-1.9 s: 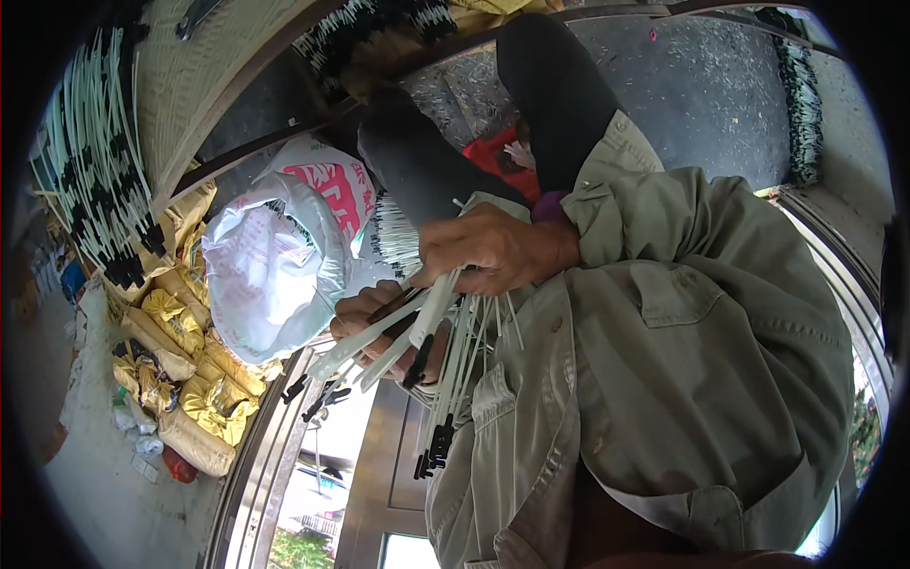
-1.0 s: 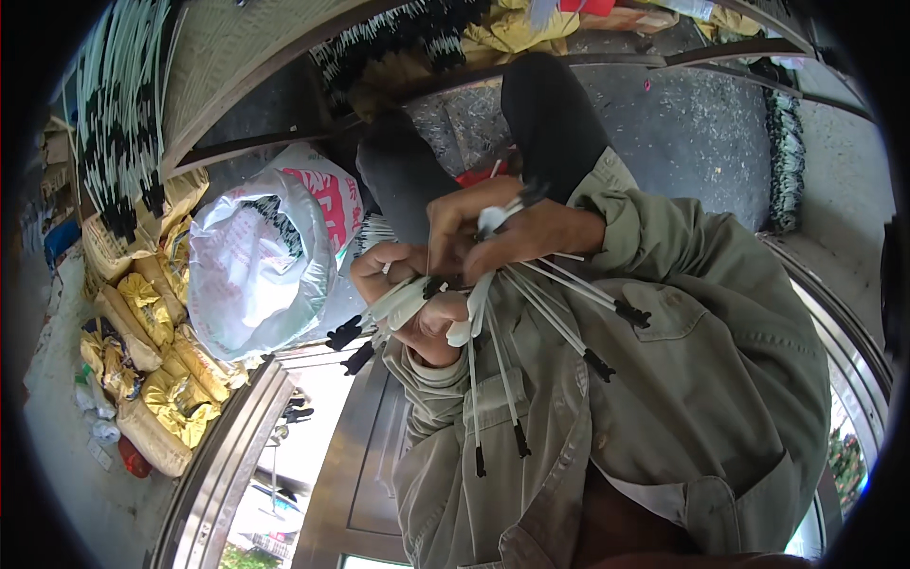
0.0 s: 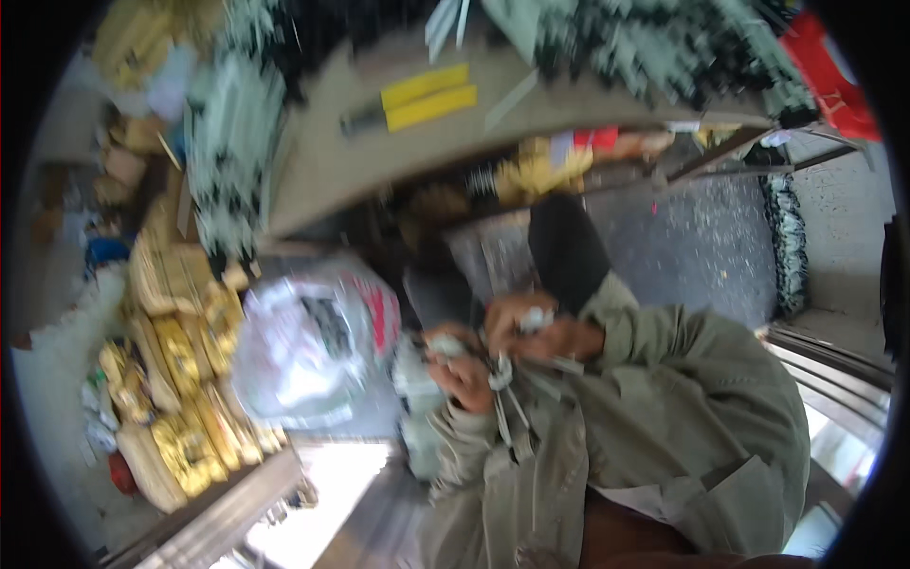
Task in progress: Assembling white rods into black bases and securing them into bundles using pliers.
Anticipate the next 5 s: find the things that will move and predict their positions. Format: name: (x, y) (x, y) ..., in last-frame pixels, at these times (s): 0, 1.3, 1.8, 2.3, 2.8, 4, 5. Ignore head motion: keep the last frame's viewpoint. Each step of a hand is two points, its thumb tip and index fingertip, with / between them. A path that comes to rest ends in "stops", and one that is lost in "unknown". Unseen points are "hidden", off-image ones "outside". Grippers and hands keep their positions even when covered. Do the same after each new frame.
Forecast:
bundle of white rods with black tips: (492, 361) (499, 353) (501, 318) (505, 327) (504, 339) (495, 358) (480, 374)
left hand: (454, 359)/(446, 343) (434, 374)/(456, 312) (417, 305)/(453, 268) (479, 305)/(487, 296) (480, 315)/(488, 315) (466, 349)/(474, 354) (446, 348)/(467, 366)
right hand: (498, 349)/(499, 347) (496, 331)/(495, 332) (500, 289)/(504, 291) (509, 302)/(512, 304) (508, 324)/(514, 324) (490, 339)/(500, 341) (476, 356)/(500, 349)

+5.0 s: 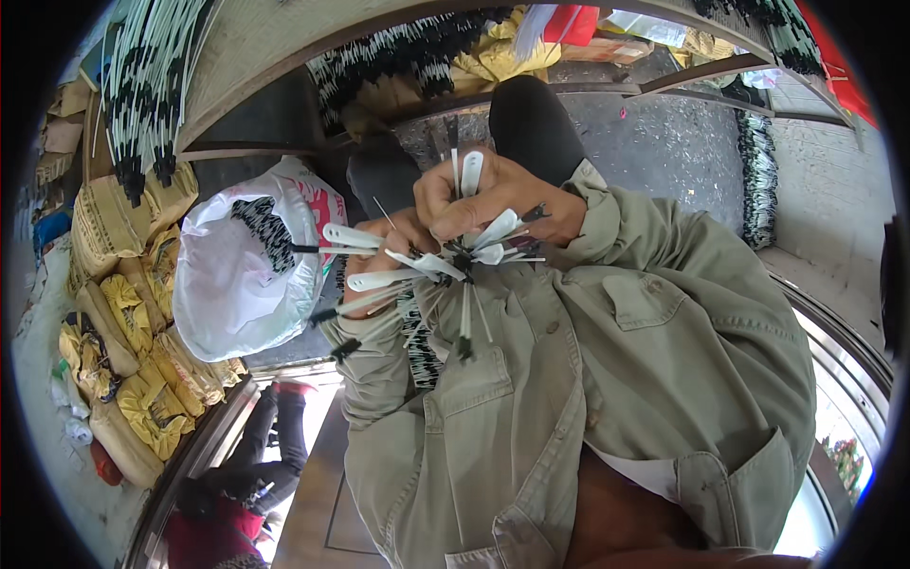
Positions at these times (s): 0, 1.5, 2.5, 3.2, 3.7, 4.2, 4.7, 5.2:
bundle of white rods with black tips: (444, 265) (444, 292) (451, 319) (444, 337) (438, 332) (428, 298) (464, 253) (438, 233)
left hand: (397, 233)/(425, 257) (427, 301)/(441, 288) (436, 350)/(450, 332) (438, 332)/(437, 332) (423, 316)/(421, 328) (393, 292)/(404, 278) (419, 215)/(441, 229) (425, 230)/(407, 204)
right hand: (439, 239)/(470, 229) (436, 258)/(451, 249) (453, 261)/(429, 253) (463, 286)/(459, 269) (459, 277)/(455, 262) (472, 272)/(438, 254) (467, 250)/(449, 204) (439, 219)/(428, 186)

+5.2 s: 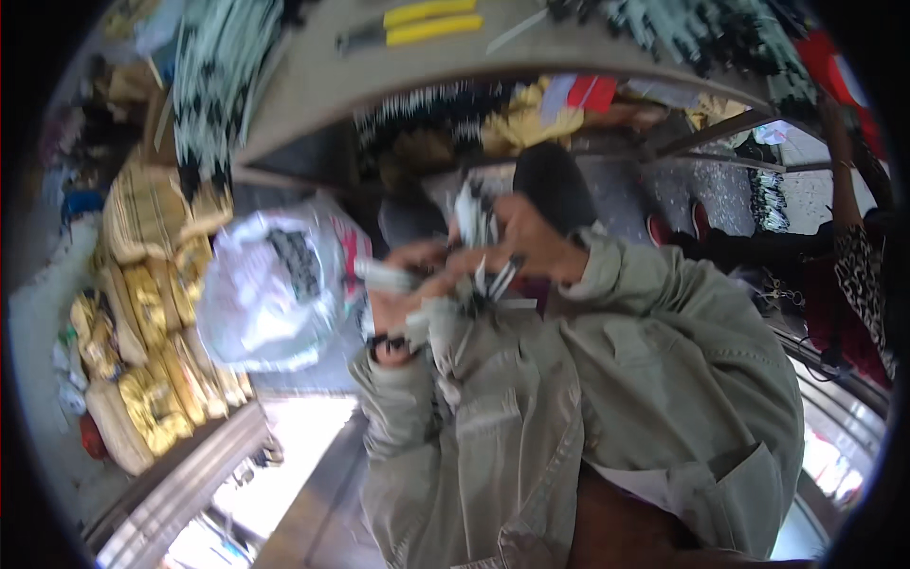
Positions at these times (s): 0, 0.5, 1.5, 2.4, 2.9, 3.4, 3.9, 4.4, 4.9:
bundle of white rods with black tips: (458, 277) (450, 299) (454, 306) (479, 322) stops
black plastic base: hidden hidden (365, 12) (477, 309) (469, 309) (468, 304) stops
left hand: (447, 274)/(434, 250) (438, 300)/(429, 279) (456, 312)/(450, 290) (478, 332)/(474, 296) (483, 323)/(470, 299) (484, 321)/(465, 299) (483, 329)/(462, 312) (473, 323)/(455, 302) (472, 318)/(457, 294)
right hand: (460, 264)/(453, 236) (444, 129)/(413, 116) (398, 17)/(394, 2) (513, 238)/(454, 231) (537, 309)/(478, 285) (482, 312)/(473, 290) (477, 299)/(471, 292) (489, 321)/(471, 288) (484, 324)/(482, 284)

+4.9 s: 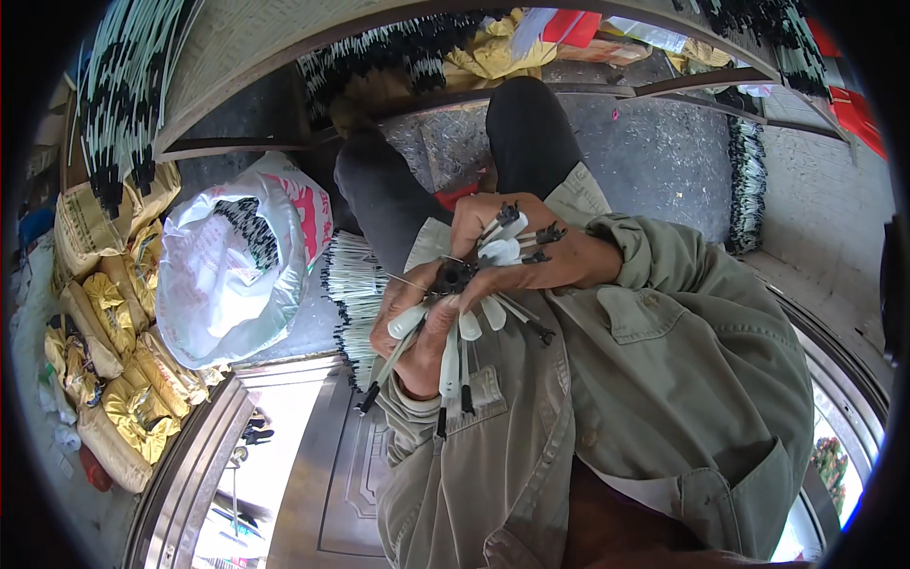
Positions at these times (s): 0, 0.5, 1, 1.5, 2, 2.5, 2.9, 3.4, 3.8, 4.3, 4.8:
bundle of white rods with black tips: (464, 296) (469, 304) (482, 325) (478, 322) (453, 303) (410, 209) (376, 224) (404, 220) (401, 202) (399, 240) (419, 288)
black plastic base: (452, 277) (464, 290) (481, 315) (479, 312) (472, 296) (457, 283) hidden hidden hidden hidden (425, 296)
left hand: (455, 295)/(434, 267) (457, 313)/(421, 269) (469, 329)/(456, 295) (457, 317)/(453, 310) (437, 295)/(434, 284) (333, 307)/(290, 285) (404, 259)/(336, 258) (409, 240)/(378, 208) (414, 220)/(403, 203) (422, 261)/(399, 244) (447, 309)/(416, 272)
right hand: (474, 310)/(467, 258) (492, 311)/(464, 268) (506, 326)/(481, 303) (505, 333)/(478, 295) (505, 316)/(457, 303) (409, 206)/(408, 169) (384, 257)/(381, 218) (427, 250)/(416, 212) (425, 233)/(411, 192) (446, 257)/(421, 232) (484, 290)/(449, 277)

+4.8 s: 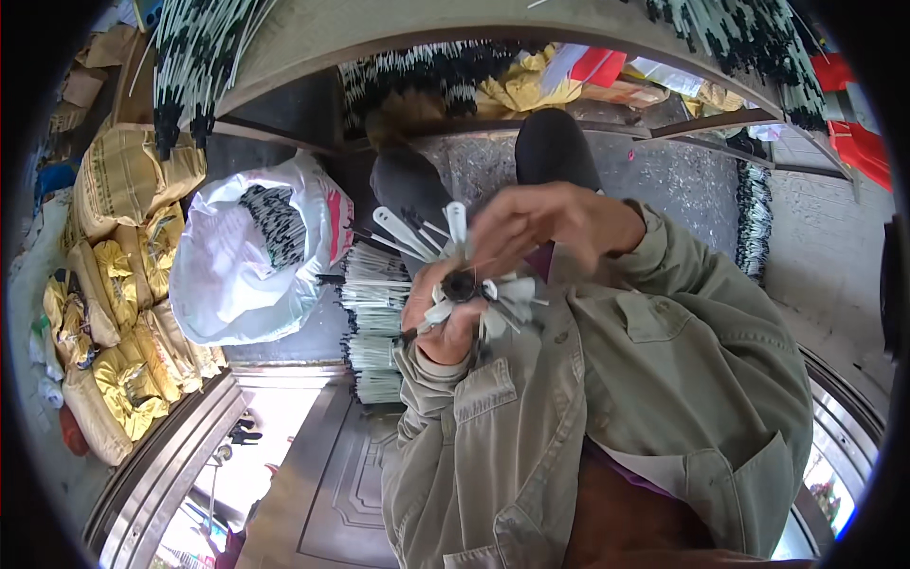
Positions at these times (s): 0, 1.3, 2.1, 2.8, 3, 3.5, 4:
bundle of white rods with black tips: (455, 277) (439, 266) (466, 309) (476, 316) (464, 312) (462, 295) (471, 301)
black plastic base: (459, 286) (448, 283) (451, 308) (472, 322) (461, 319) (460, 304) (467, 309)
yellow-handled pliers: outside outside (519, 235) (504, 231) (510, 238) (541, 235) (530, 245)
left hand: (480, 299)/(453, 264) (471, 266)/(453, 261) (493, 301)/(459, 280) (511, 314)/(481, 295) (483, 300)/(471, 276) (485, 292)/(481, 260) (494, 291)/(486, 256)
right hand: (533, 262)/(497, 255) (478, 229)/(482, 223) (563, 214)/(536, 194) (522, 179)/(511, 174) (502, 193)/(480, 199) (542, 197)/(558, 214) (569, 218)/(544, 212)

